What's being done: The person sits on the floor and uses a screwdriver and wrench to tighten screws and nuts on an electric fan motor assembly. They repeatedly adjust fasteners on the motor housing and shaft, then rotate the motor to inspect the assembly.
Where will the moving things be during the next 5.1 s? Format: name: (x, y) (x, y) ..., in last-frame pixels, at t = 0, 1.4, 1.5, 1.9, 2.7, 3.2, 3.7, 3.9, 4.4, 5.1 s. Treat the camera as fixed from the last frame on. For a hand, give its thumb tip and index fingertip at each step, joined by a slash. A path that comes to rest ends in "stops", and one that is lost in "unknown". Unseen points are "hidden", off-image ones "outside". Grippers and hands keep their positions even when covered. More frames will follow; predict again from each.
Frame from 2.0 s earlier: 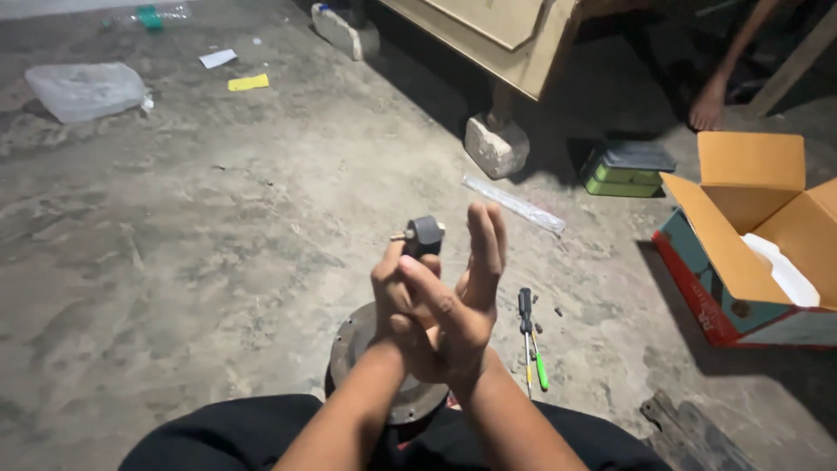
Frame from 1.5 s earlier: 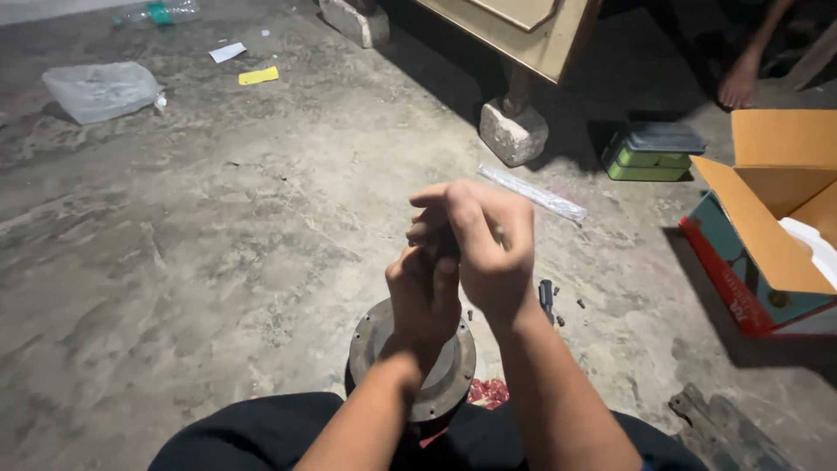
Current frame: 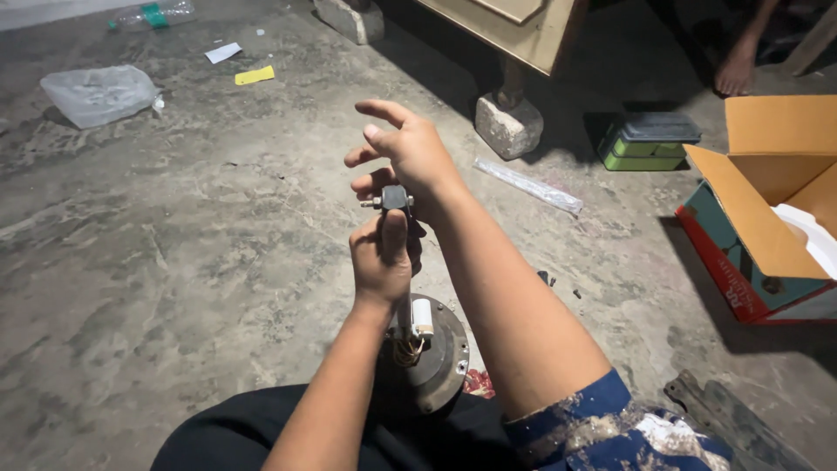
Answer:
fan motor with downrod: (412, 338) (410, 354) (405, 353) (413, 352) (410, 329) (414, 297) (405, 296) stops
small steel wrench: hidden hidden (541, 329) hidden hidden hidden (500, 282) (495, 286) (483, 296) (468, 308)
left hand: (395, 213)/(416, 238) (387, 229)/(398, 236) (403, 243)/(409, 243) (426, 329)/(413, 324) (403, 283)/(396, 301) (430, 269)/(405, 284) (402, 287)/(398, 280) (408, 284)/(402, 283) (408, 285)/(401, 278) (392, 279)/(404, 275)
right hand: (372, 131)/(360, 106) (550, 235)/(536, 232) (543, 261)/(530, 259) (463, 350)/(477, 352) (457, 316)/(458, 318) (457, 264)/(450, 257) (485, 241)/(483, 263) (478, 257)/(472, 269) (418, 277)/(413, 280) (464, 295)/(473, 299)

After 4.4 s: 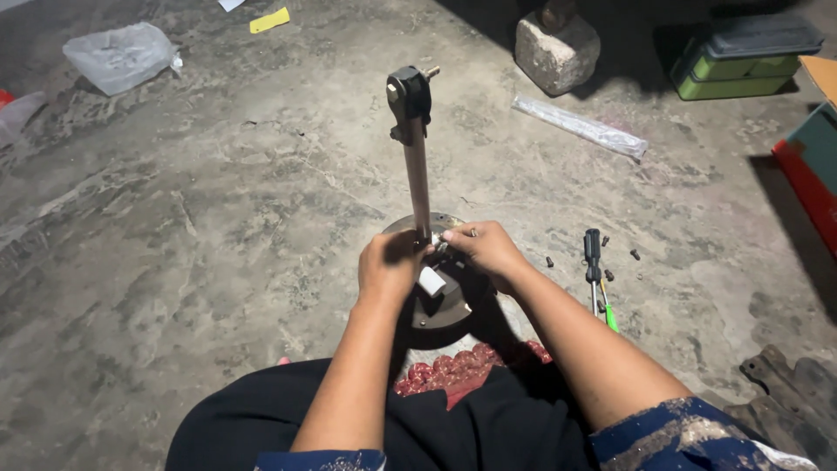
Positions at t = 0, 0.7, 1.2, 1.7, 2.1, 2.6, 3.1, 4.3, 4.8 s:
small steel wrench: (520, 258) (504, 271) (503, 286) (502, 306) stops
left hand: (433, 247)/(425, 240) (414, 242)/(427, 237) (417, 241)/(426, 248) (411, 232)/(419, 236) (410, 239)/(417, 236) stops
right hand: (446, 238)/(442, 240) (500, 254)/(512, 258) (503, 298)/(512, 285) (442, 234)/(444, 250) (442, 237)/(442, 240) (444, 237)/(447, 246) (445, 242)/(447, 232) (475, 242)/(454, 226) (467, 242)/(448, 225)

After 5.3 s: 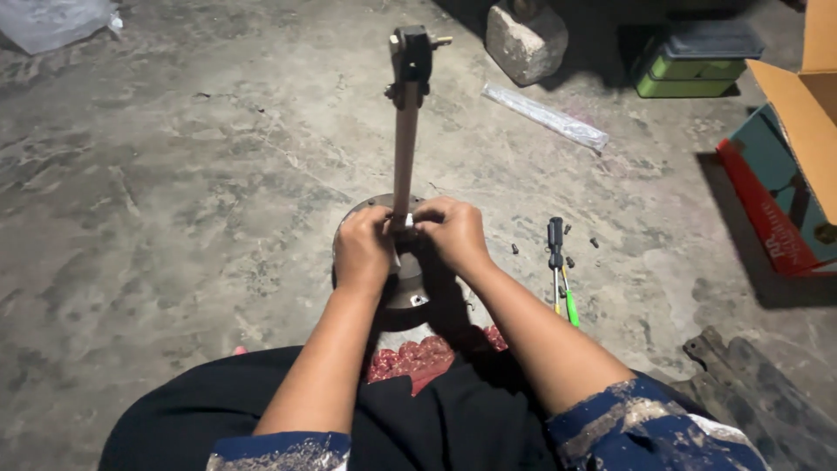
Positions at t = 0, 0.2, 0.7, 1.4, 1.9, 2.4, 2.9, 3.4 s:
small metal nut: hidden hidden hidden hidden (420, 230) (459, 233) (491, 236) (528, 242)
left hand: (389, 222)/(392, 215) (387, 221)/(391, 213) (382, 219)/(389, 209) (383, 220)/(389, 213) (386, 222)/(388, 214) (379, 222)/(386, 212) (374, 217)/(380, 205) (364, 215)/(375, 202)
right hand: (420, 224)/(418, 214) (422, 225)/(419, 209) (420, 217)/(416, 210) (420, 221)/(415, 210) (418, 208)/(424, 221) (469, 205)/(467, 192) (495, 237)/(491, 230) (452, 254)/(455, 245)

